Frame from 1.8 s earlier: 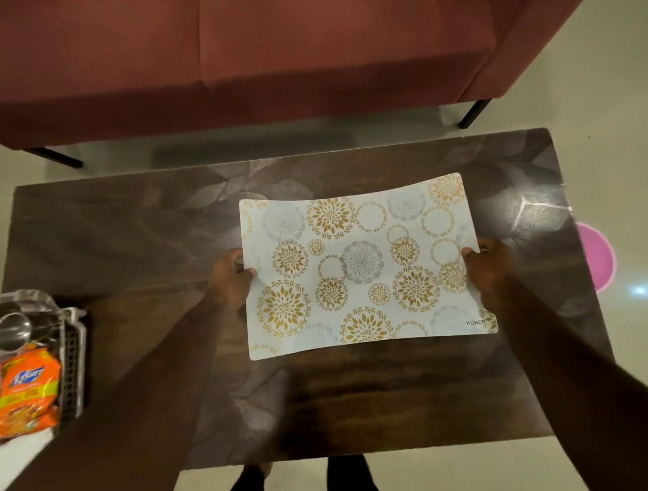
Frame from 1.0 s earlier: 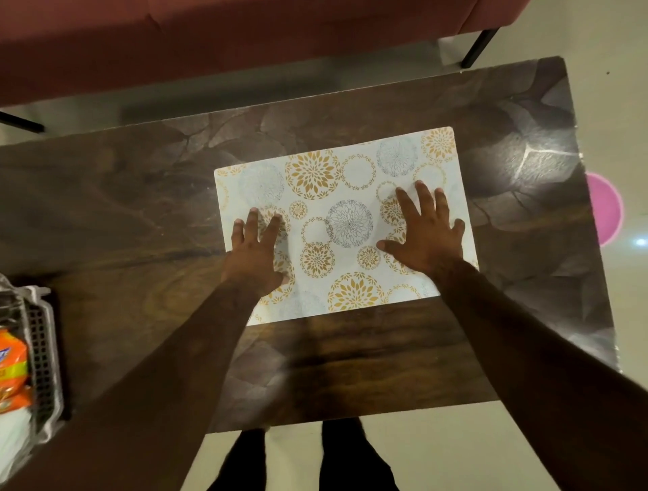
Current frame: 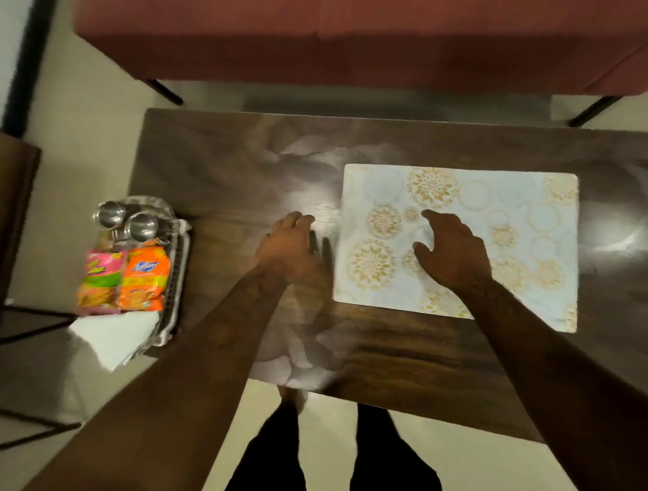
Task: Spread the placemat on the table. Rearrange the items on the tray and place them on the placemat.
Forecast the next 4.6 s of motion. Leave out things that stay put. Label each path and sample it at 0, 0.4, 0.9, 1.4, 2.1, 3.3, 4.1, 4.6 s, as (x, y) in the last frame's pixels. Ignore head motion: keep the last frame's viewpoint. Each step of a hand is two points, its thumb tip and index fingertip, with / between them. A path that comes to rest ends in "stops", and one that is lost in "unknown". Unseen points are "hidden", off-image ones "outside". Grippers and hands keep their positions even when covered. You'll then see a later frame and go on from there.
patterned oval serving tray: (130, 268) (130, 268) (130, 268) (138, 272) (198, 285) (223, 289) stops
orange Kurkure snack packet: (146, 278) (146, 278) (146, 278) (146, 279) (210, 292) (224, 304) (157, 252) (157, 252)
pink Tedhe Medhe snack packet: (102, 281) (102, 281) (102, 281) (108, 281) (170, 293) (183, 297) (121, 253) (121, 253)
white folded paper napkins: (116, 336) (116, 336) (116, 336) (131, 336) (199, 353) (238, 359) (238, 359) (189, 356)
small steel cup: (111, 214) (111, 214) (111, 214) (125, 213) (189, 218) (202, 234) stops
small steel cup: (143, 227) (143, 227) (143, 227) (153, 227) (219, 236) (240, 245) stops
left hand: (314, 247)/(310, 215) (166, 283)/(167, 264) (46, 287)/(56, 274) (84, 287)/(97, 282) (137, 297)/(145, 298) (176, 293)/(163, 284) (140, 315)/(148, 313) (170, 345)/(184, 324)
right hand: (415, 243)/(426, 212) (262, 255)/(265, 238) (172, 279)/(181, 266) (165, 284)/(166, 275) (238, 301)/(231, 289) (229, 297)/(233, 301) (206, 335)/(208, 320) (192, 353)/(187, 340)

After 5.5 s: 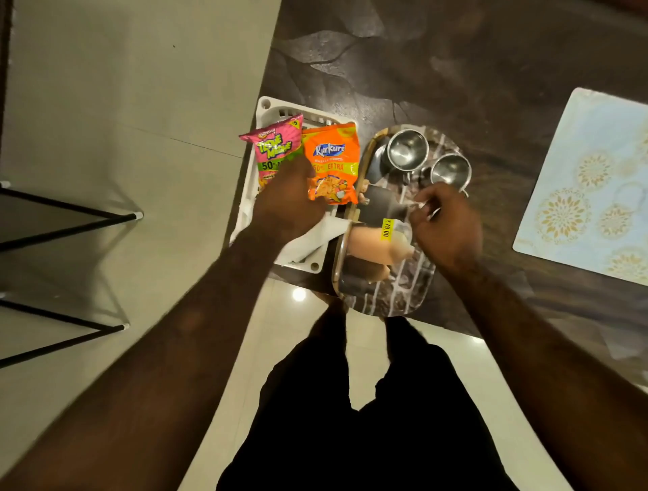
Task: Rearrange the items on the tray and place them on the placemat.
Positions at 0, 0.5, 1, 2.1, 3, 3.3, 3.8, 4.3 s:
orange Kurkure snack packet: (331, 164) (331, 164) (331, 164) (331, 164) (349, 218) (347, 236) (369, 243) (370, 243)
small steel cup: (451, 172) (449, 172) (445, 160) stops
left hand: (332, 199)/(315, 172) (419, 176)/(403, 131) (408, 178)/(400, 133) (311, 222)/(305, 208) (337, 207)/(336, 170) (334, 225)/(321, 223) (356, 248)/(344, 245) (373, 218)/(374, 211)
right hand: (428, 206)/(423, 195) (437, 196)/(449, 146) (424, 174)/(459, 146) (371, 222)/(365, 199) (362, 227)/(367, 204) (411, 205)/(415, 201) (394, 207)/(388, 211) (406, 203)/(400, 203)

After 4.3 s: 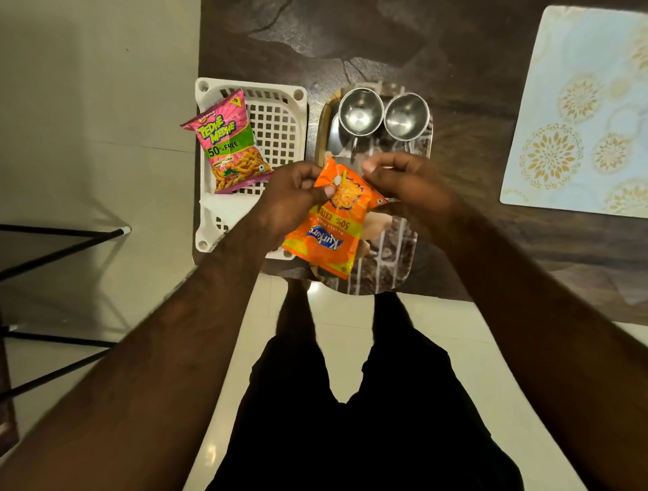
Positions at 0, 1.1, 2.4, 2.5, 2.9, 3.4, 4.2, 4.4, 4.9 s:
orange Kurkure snack packet: (335, 218) (349, 199) (346, 183) stops
pink Tedhe Medhe snack packet: (230, 143) (230, 143) (231, 140) (234, 142) (254, 158) (341, 230) (416, 215) (422, 204) (410, 196)
left hand: (332, 190)/(333, 182) (355, 201)/(343, 183) (235, 152)/(208, 149) (240, 155)/(221, 149) (256, 184)/(230, 151) (332, 238)/(331, 186) (404, 222)/(389, 205) (376, 206)/(373, 183) (366, 214)/(368, 173)
right hand: (364, 168)/(360, 169) (365, 191)/(360, 194) (328, 200)/(327, 201) (323, 203)/(320, 203) (317, 173)/(325, 154) (342, 218)/(349, 189) (416, 212)/(422, 219) (421, 202)/(425, 210) (408, 192)/(425, 192)

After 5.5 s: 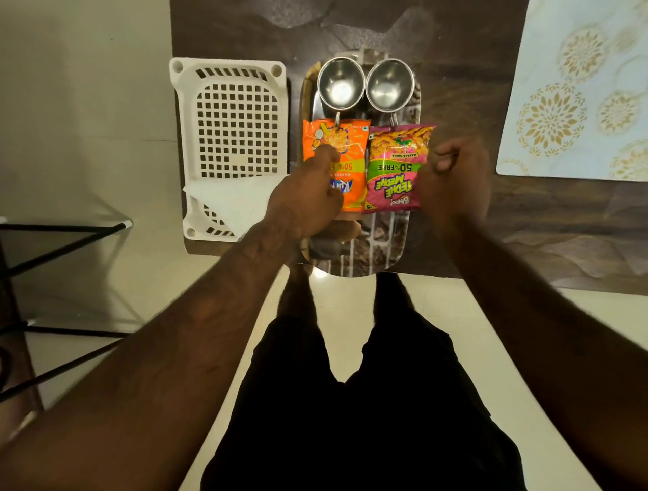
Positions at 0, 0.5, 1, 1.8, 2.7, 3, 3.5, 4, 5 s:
white folded paper napkins: (235, 200) (250, 201) (252, 212) (336, 250) (352, 236) stops
white perforated plastic basket: (235, 149) (235, 149) (235, 149) (235, 149) (235, 149) (235, 149) (235, 149) (239, 157) (228, 164)
left hand: (333, 190)/(334, 162) (235, 205)/(237, 172) (240, 211)/(239, 188) (307, 232)/(310, 215) (279, 218)/(284, 207) (292, 213)/(290, 200) (304, 253)/(303, 259) (220, 231)/(225, 238) (217, 246)/(217, 236)
right hand: (429, 171)/(427, 157) (331, 214)/(317, 212) (322, 227)/(308, 221) (339, 264)/(343, 249) (353, 247)/(362, 241) (352, 250)/(367, 264) (425, 200)/(429, 211) (337, 134)/(321, 137) (232, 91)/(206, 67)

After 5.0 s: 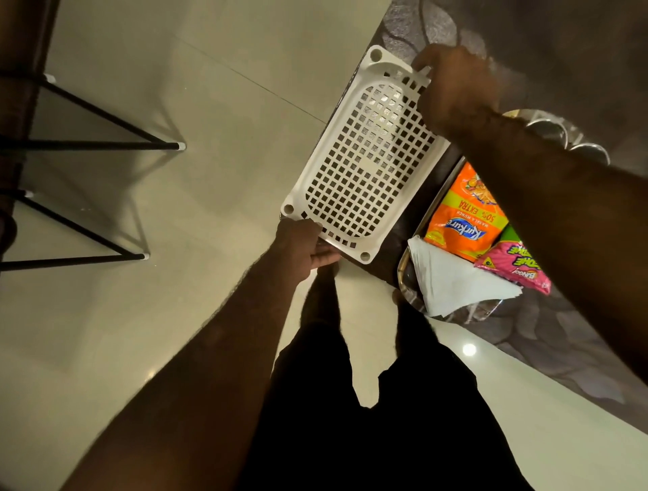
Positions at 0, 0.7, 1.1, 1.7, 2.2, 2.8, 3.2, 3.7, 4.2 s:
patterned oval serving tray: (491, 218) (491, 218) (493, 220) (497, 239) (572, 267) outside outside outside outside
orange Kurkure snack packet: (470, 215) (470, 215) (475, 210) (489, 223) (592, 236) outside outside outside outside
pink Tedhe Medhe snack packet: (518, 258) (518, 258) (534, 243) (530, 275) (587, 320) outside outside outside outside
white folded paper napkins: (453, 280) (453, 280) (455, 281) (444, 286) (498, 278) (641, 290) outside outside outside
small steel cup: (547, 134) (547, 134) (540, 144) (577, 174) outside outside outside outside outside
small steel cup: (589, 155) (589, 155) (582, 170) (604, 214) outside outside outside outside outside
left hand: (321, 230)/(326, 221) (401, 284)/(396, 288) (433, 294)/(424, 290) (428, 295)/(402, 281) (495, 283)/(476, 253) (647, 278)/(633, 247) outside outside outside
right hand: (433, 97)/(417, 61) (547, 107)/(549, 86) (564, 103)/(550, 127) (604, 134)/(574, 157) outside outside outside outside outside

